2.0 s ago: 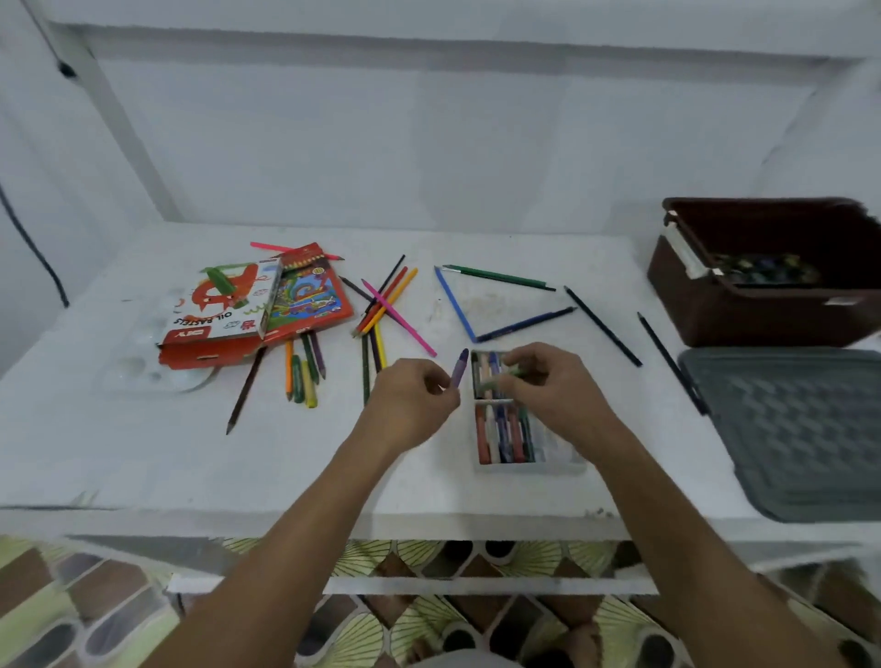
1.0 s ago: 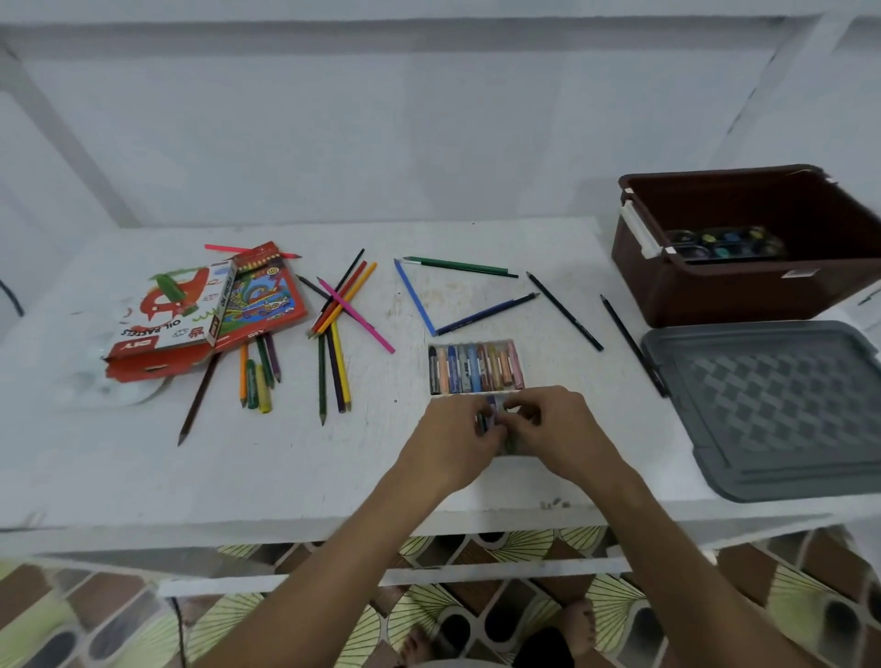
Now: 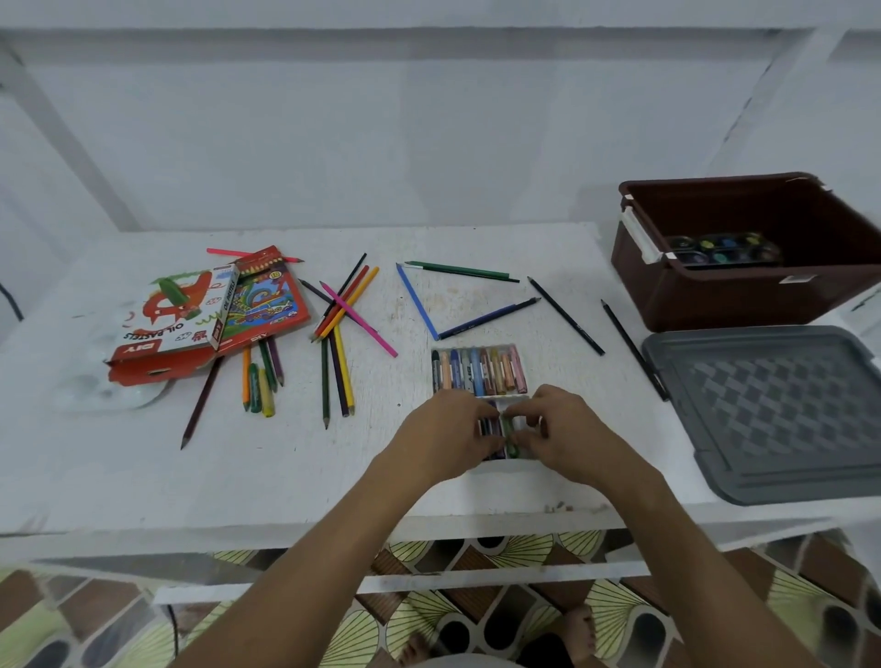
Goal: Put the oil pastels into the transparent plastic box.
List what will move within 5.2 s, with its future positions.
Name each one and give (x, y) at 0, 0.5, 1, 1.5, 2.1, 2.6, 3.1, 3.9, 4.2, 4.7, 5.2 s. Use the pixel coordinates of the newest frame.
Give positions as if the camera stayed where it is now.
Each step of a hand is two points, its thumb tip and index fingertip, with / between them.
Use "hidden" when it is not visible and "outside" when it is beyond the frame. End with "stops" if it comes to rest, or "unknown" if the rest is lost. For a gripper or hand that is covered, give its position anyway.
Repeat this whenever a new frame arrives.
dark green oil pastel: (255, 388) (253, 388) (251, 387) (267, 388) (443, 387) (520, 412) (522, 425) stops
yellow oil pastel: (266, 393) (264, 388) (263, 384) (285, 394) (486, 389) (530, 409) (534, 425) stops
left hand: (507, 428)/(504, 418) (287, 375)/(281, 369) (247, 395)/(242, 407) (270, 401)/(252, 411) (446, 403)/(436, 424) (535, 428)/(520, 416) (525, 424)/(528, 403) stops
right hand: (509, 429)/(497, 408) (327, 391)/(334, 382) (257, 399)/(277, 397) (290, 401)/(299, 402) (496, 403)/(490, 399) (535, 423)/(532, 422) (534, 427)/(524, 402) (529, 425)/(519, 394) (527, 426)/(520, 395) (526, 425)/(519, 396) (523, 426)/(517, 403)

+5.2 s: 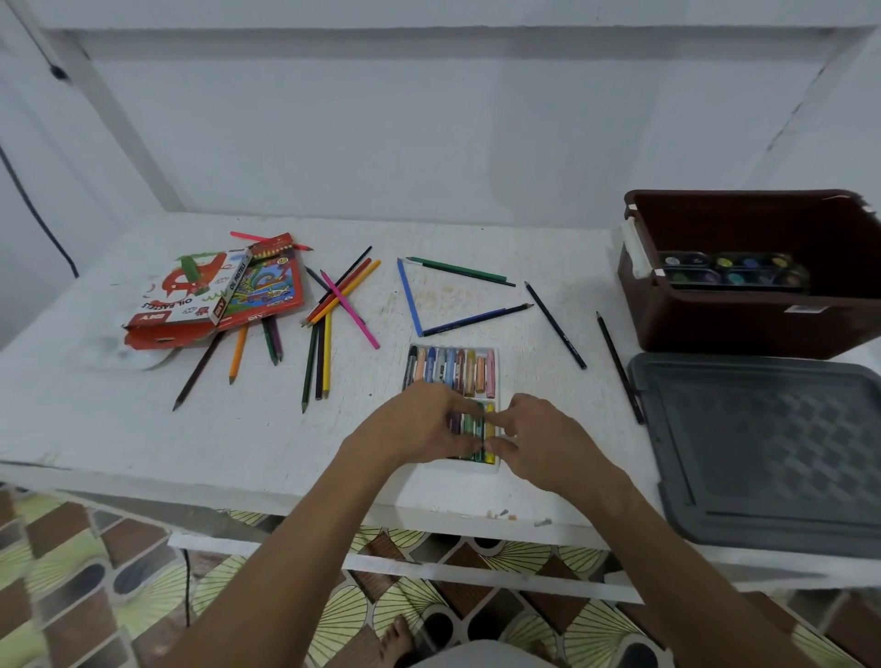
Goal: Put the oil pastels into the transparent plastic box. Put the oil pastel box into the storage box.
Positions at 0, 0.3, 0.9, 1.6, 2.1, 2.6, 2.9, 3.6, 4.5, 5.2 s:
yellow oil pastel: (490, 432) (487, 430) (487, 430) (487, 430) (487, 430) (487, 430) (487, 430) (480, 381) (458, 387) (453, 387)
transparent plastic pastel tray: (453, 394) (453, 394) (453, 394) (453, 394) (453, 394) (447, 401) (437, 417) (439, 415) (426, 431) (439, 428)
oil pastel cardboard box: (189, 293) (189, 293) (196, 292) (236, 264) (460, 348) (583, 415) (596, 430) (584, 441) (535, 438) (532, 436)
left hand: (483, 434)/(491, 408) (456, 411)/(457, 392) (147, 325)/(144, 320) (154, 283)/(147, 274) (407, 308)/(419, 292) (422, 380)/(439, 350) (398, 396)/(382, 390) (445, 464)/(466, 364) (440, 486)/(451, 372) (469, 477)/(468, 362)
right hand: (481, 431)/(484, 407) (468, 414)/(464, 391) (229, 326)/(235, 314) (228, 306)/(239, 263) (467, 396)/(458, 269) (589, 481)/(597, 354) (611, 494)/(606, 374) (602, 506)/(574, 376) (526, 495)/(506, 381) (523, 488)/(505, 385)

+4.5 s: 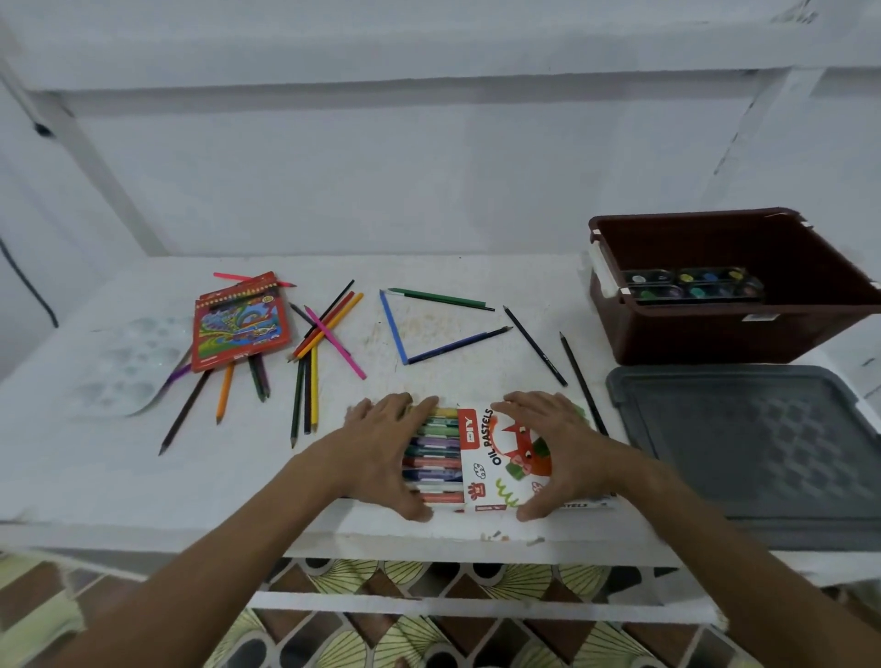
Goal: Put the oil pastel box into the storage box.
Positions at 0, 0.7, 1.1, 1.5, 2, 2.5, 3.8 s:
transparent plastic pastel tray: (416, 457) (429, 453) (415, 455) (431, 464) (427, 458) (432, 396) hidden
oil pastel cardboard box: (523, 457) (520, 455) (518, 455) (504, 458) (495, 455) (485, 418) (490, 379)
left hand: (433, 512)/(437, 398) (460, 500)/(453, 387) (423, 511)/(427, 389) (449, 521)/(448, 388) (437, 510)/(429, 385) (417, 396)/(420, 407) (457, 331)/(468, 340)
right hand: (517, 514)/(490, 402) (514, 508)/(490, 407) (514, 511)/(493, 404) (503, 516)/(481, 407) (500, 510)/(489, 403) (480, 472)/(499, 372) (540, 328)/(522, 328)

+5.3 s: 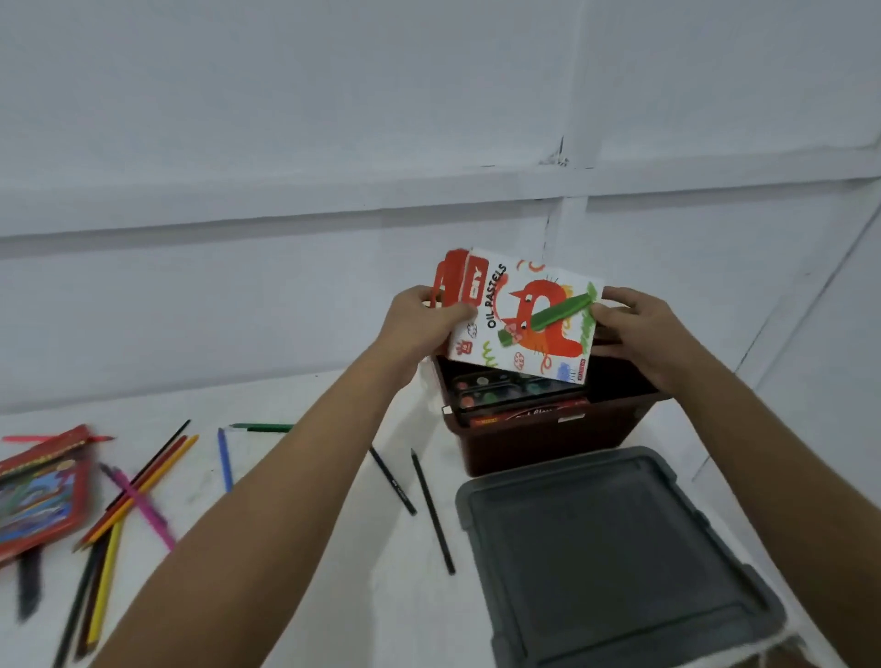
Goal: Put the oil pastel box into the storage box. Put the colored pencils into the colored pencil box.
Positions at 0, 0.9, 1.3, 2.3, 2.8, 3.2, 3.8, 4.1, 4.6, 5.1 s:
oil pastel cardboard box: (523, 317) (540, 393) (541, 393) hidden hidden hidden (522, 391) stops
red colored pencil box: (34, 496) (34, 496) (34, 496) (52, 497) (62, 487) (142, 486) (269, 536) (273, 582) (266, 590) (261, 589)
red and orange pencils: (138, 490) (138, 490) (138, 490) (138, 490) (138, 490) (138, 490) (138, 490) (132, 486) (128, 498) outside
left hand: (473, 309)/(459, 300) (502, 392)/(479, 382) (502, 394)/(487, 385) outside outside (19, 557)/(31, 520) (69, 534)/(91, 513) (90, 515)/(96, 509) (77, 543)/(82, 550) outside
right hand: (592, 306)/(587, 295) (574, 381)/(567, 362) (571, 388)/(570, 360) (16, 509)/(34, 487) (5, 502)/(47, 476) outside/(51, 453) (142, 612)/(207, 459) outside/(196, 513) outside/(192, 528) outside/(177, 532)

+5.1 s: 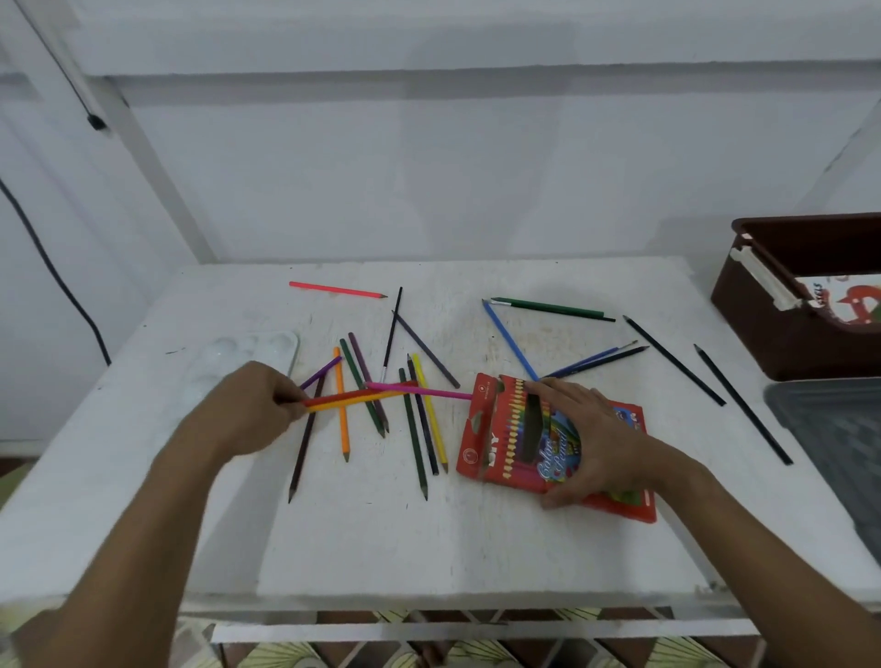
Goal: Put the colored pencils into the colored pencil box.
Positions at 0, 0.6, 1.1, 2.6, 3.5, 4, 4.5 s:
red colored pencil box: (557, 446) (561, 453) (591, 472) (616, 461) (655, 456) (739, 478) (739, 478)
red and orange pencils: (351, 398) (434, 424) (444, 446) (541, 430) hidden hidden hidden
two black pencils: (674, 361) (674, 361) (674, 361) (674, 361) (674, 361) (674, 361) (750, 412)
left hand: (300, 407)/(311, 411) (367, 433)/(375, 449) (393, 452)/(395, 456) (527, 431)/(527, 420) (554, 420)/(550, 411) (611, 361)/(617, 348) (710, 373)/(720, 376)
right hand: (540, 499)/(528, 382) (547, 512)/(525, 387) (582, 542)/(552, 409) (622, 444)/(609, 402) (650, 443)/(631, 401) (705, 470)/(691, 429) (751, 484)/(743, 449)

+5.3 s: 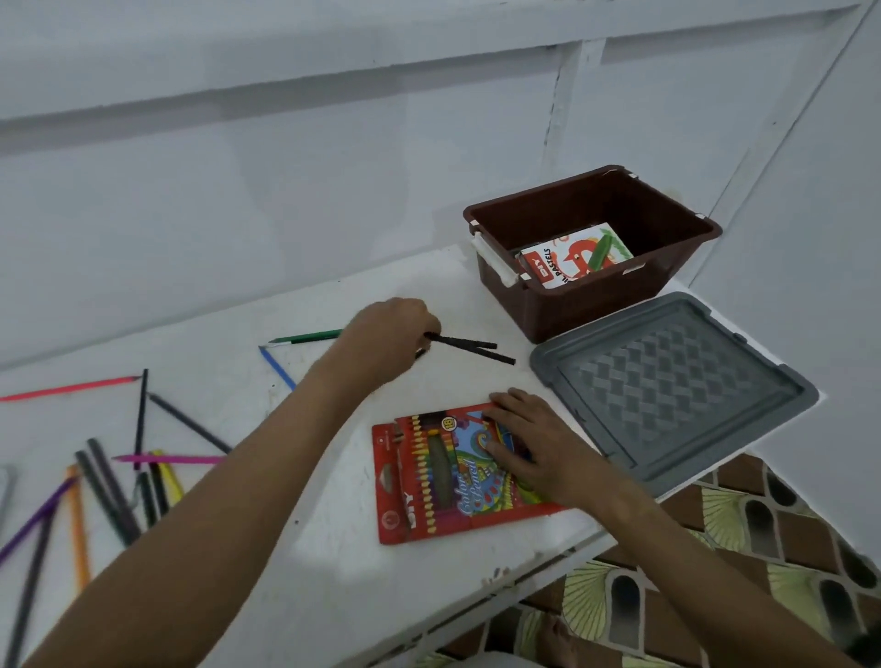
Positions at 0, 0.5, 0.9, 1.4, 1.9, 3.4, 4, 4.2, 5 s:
red colored pencil box: (465, 468) (411, 461) (412, 458) (409, 459) stops
two black pencils: (465, 344) (297, 466) (294, 477) (340, 468) (337, 470) (323, 462) (343, 455) (341, 448) (340, 435)
left hand: (429, 330)/(437, 331) (249, 487)/(263, 469) (249, 519)/(259, 496) (333, 478)/(344, 450) (336, 472)/(342, 451) (340, 526)/(330, 477) (344, 461)/(336, 451) (357, 444)/(350, 429) (350, 438)/(340, 427)
right hand: (488, 444)/(482, 404) (436, 427)/(427, 394) (432, 424)/(422, 391) (431, 424)/(420, 390) stops

